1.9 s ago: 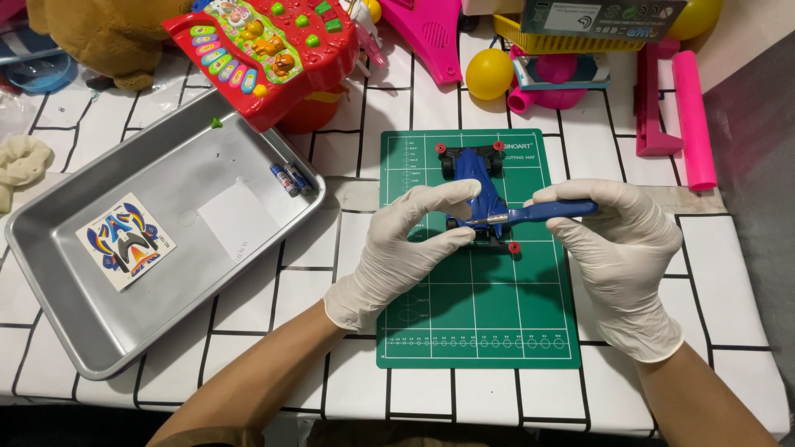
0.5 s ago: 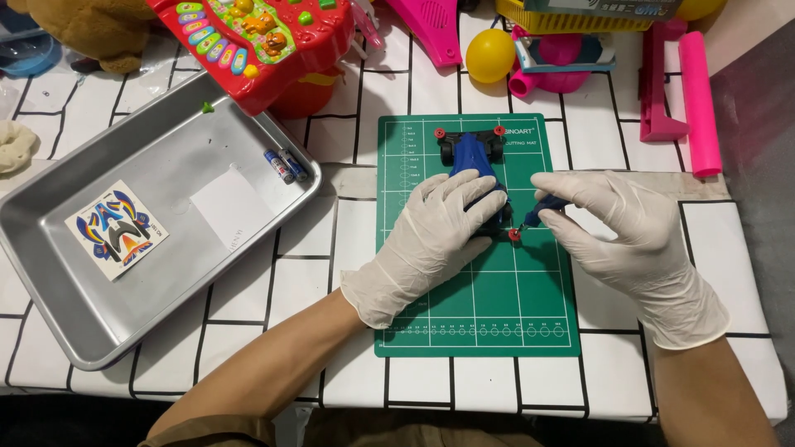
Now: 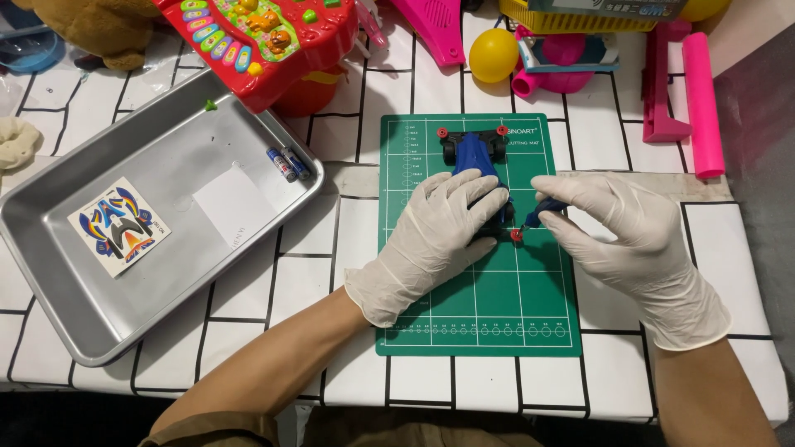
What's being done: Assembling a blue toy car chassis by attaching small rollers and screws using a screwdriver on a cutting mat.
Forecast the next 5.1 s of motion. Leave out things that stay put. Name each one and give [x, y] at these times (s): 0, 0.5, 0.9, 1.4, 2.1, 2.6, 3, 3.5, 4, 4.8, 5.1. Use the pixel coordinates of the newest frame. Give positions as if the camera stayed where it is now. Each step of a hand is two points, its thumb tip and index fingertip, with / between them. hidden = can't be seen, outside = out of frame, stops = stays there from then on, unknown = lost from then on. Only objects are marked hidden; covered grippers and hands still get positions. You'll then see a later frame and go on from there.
blue-handled screwdriver: [543, 211] [540, 213] [542, 211] [548, 213] [554, 214] [562, 219] [560, 217] [559, 219] [556, 221] [555, 226] [555, 231]
right hand: [542, 205]/[542, 183] [545, 209]/[536, 183] [549, 205]/[542, 182] [541, 217]/[554, 192] [548, 224]/[537, 181] [552, 229]/[545, 219] [538, 231]/[545, 212] [537, 234]/[546, 212] [538, 243]/[537, 213] [532, 244]/[537, 220] [535, 243]/[536, 227]

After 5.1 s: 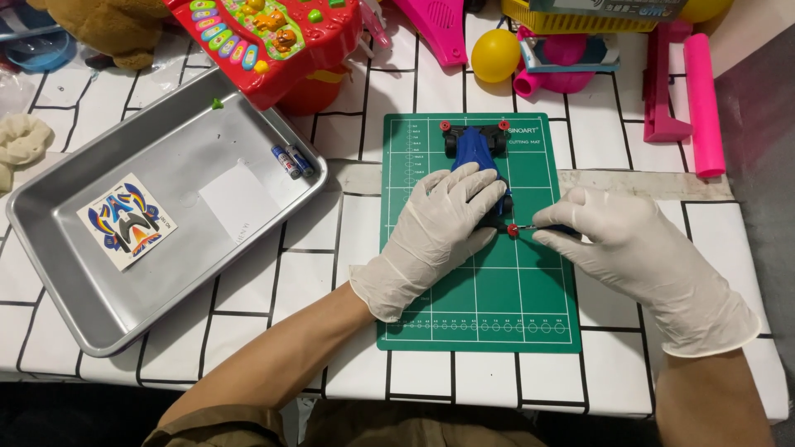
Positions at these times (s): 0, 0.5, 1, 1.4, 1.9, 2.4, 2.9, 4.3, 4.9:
blue-handled screwdriver: [556, 228] [559, 225] [558, 223] [568, 212] [576, 191] [582, 187] [543, 203] [530, 214] [532, 218]
tiny screw: [219, 135] [219, 135] [219, 135] [219, 135] [295, 154] [385, 176] [491, 202] [486, 213] [484, 215]
left hand: [487, 227]/[500, 185] [488, 227]/[501, 184] [486, 226]/[500, 184] [476, 245]/[471, 194] [216, 132]/[210, 119] [235, 139]/[243, 129] [482, 203]/[493, 179] [484, 216]/[494, 175] [482, 210]/[488, 173]
right hand: [536, 240]/[537, 225] [538, 240]/[539, 222] [547, 237]/[540, 213] [556, 226]/[550, 202] [569, 203]/[569, 178] [570, 195]/[570, 170] [543, 212]/[536, 192] [535, 213]/[527, 201] [529, 220]/[522, 203]

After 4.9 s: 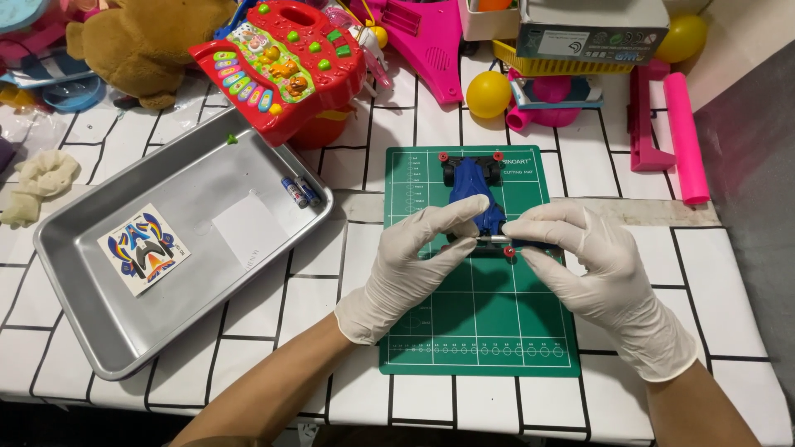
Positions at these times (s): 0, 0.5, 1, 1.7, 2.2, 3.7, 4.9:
blue-handled screwdriver: [522, 241] [525, 238] [524, 240] [561, 175] [529, 117] [513, 129] [506, 133]
tiny screw: [477, 238] [472, 233] [476, 238] [505, 181] [498, 153] [496, 157] [494, 158]
left hand: [475, 234]/[478, 200] [479, 241]/[473, 196] [473, 227]/[475, 199] [482, 243]/[480, 191] [486, 252]/[481, 196] stops
right hand: [519, 244]/[511, 227] [530, 237]/[526, 224] [527, 240]/[520, 228] [562, 182]/[555, 154] [525, 124]/[523, 74] [520, 127]/[506, 85] [497, 138]/[491, 108]

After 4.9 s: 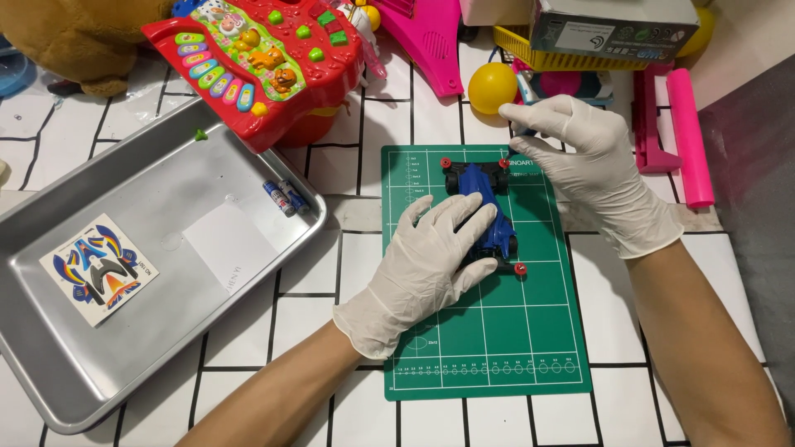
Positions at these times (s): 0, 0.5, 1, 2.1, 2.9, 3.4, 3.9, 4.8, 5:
blue-handled screwdriver: [523, 137] [519, 138] [524, 137] [534, 135] [611, 189] [613, 189] [616, 190] [535, 252] [534, 259]
colorful sticker sheet: [99, 269] [99, 269] [99, 269] [99, 269] [106, 256] [172, 253] stops
left hand: [495, 262]/[490, 207] [495, 262]/[492, 208] [494, 261]/[491, 208] [495, 262]/[491, 210] [156, 262]/[78, 228] [91, 242]/[120, 210] [108, 257]/[127, 254] [458, 250]/[470, 255] [447, 250]/[466, 255]
right hand: [511, 141]/[508, 109] [518, 137]/[507, 108] [517, 141]/[507, 105] [520, 147]/[526, 102] [619, 194]/[622, 201] unknown

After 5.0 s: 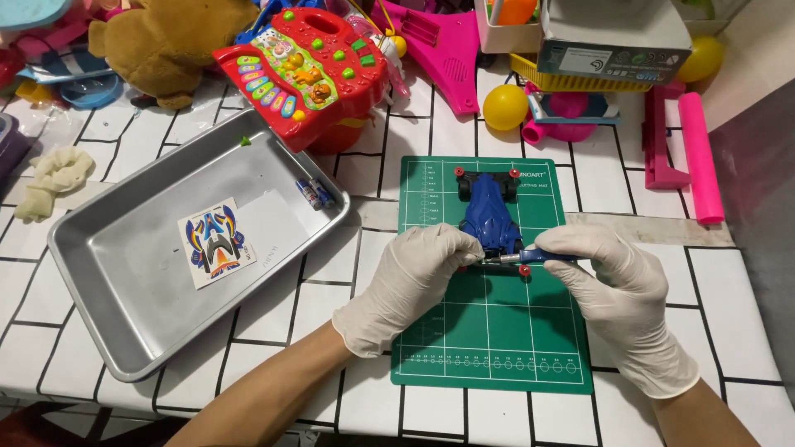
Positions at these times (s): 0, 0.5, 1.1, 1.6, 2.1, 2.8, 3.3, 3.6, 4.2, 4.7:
blue-handled screwdriver: [534, 256] [530, 257] [524, 259] [525, 256] [530, 254] [532, 254] [540, 247] [554, 196] [473, 139] [473, 142]
left hand: [457, 250]/[474, 254] [462, 250]/[474, 254] [470, 251]/[474, 254] [474, 246]/[474, 248] [475, 249]/[480, 224] [480, 252]/[476, 246] [483, 259]/[477, 226] [466, 232]/[461, 193] [486, 258]/[485, 204] [487, 260]/[486, 205]
right hand: [543, 260]/[548, 242] [535, 264]/[541, 247] [530, 268]/[537, 248] [530, 264]/[537, 246] [540, 262]/[548, 240] [539, 261]/[547, 242] [549, 252]/[560, 232] [553, 195]/[575, 161] [458, 144]/[454, 111] [461, 148]/[455, 117]

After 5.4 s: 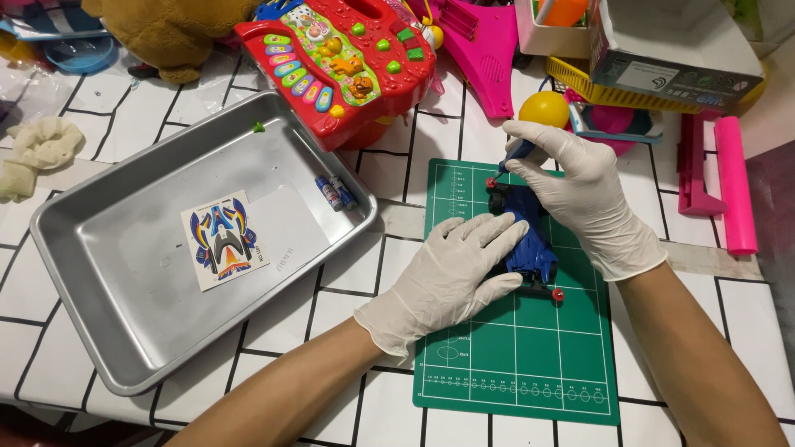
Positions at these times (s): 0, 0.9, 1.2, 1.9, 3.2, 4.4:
blue-handled screwdriver: [517, 155] [519, 153] [519, 154] [518, 155] [522, 155] [632, 196]
right hand: [498, 159]/[499, 124] [515, 156]/[504, 113] [509, 157]/[504, 121] [509, 158]/[499, 119] [506, 164]/[510, 119] [624, 198]/[641, 177]

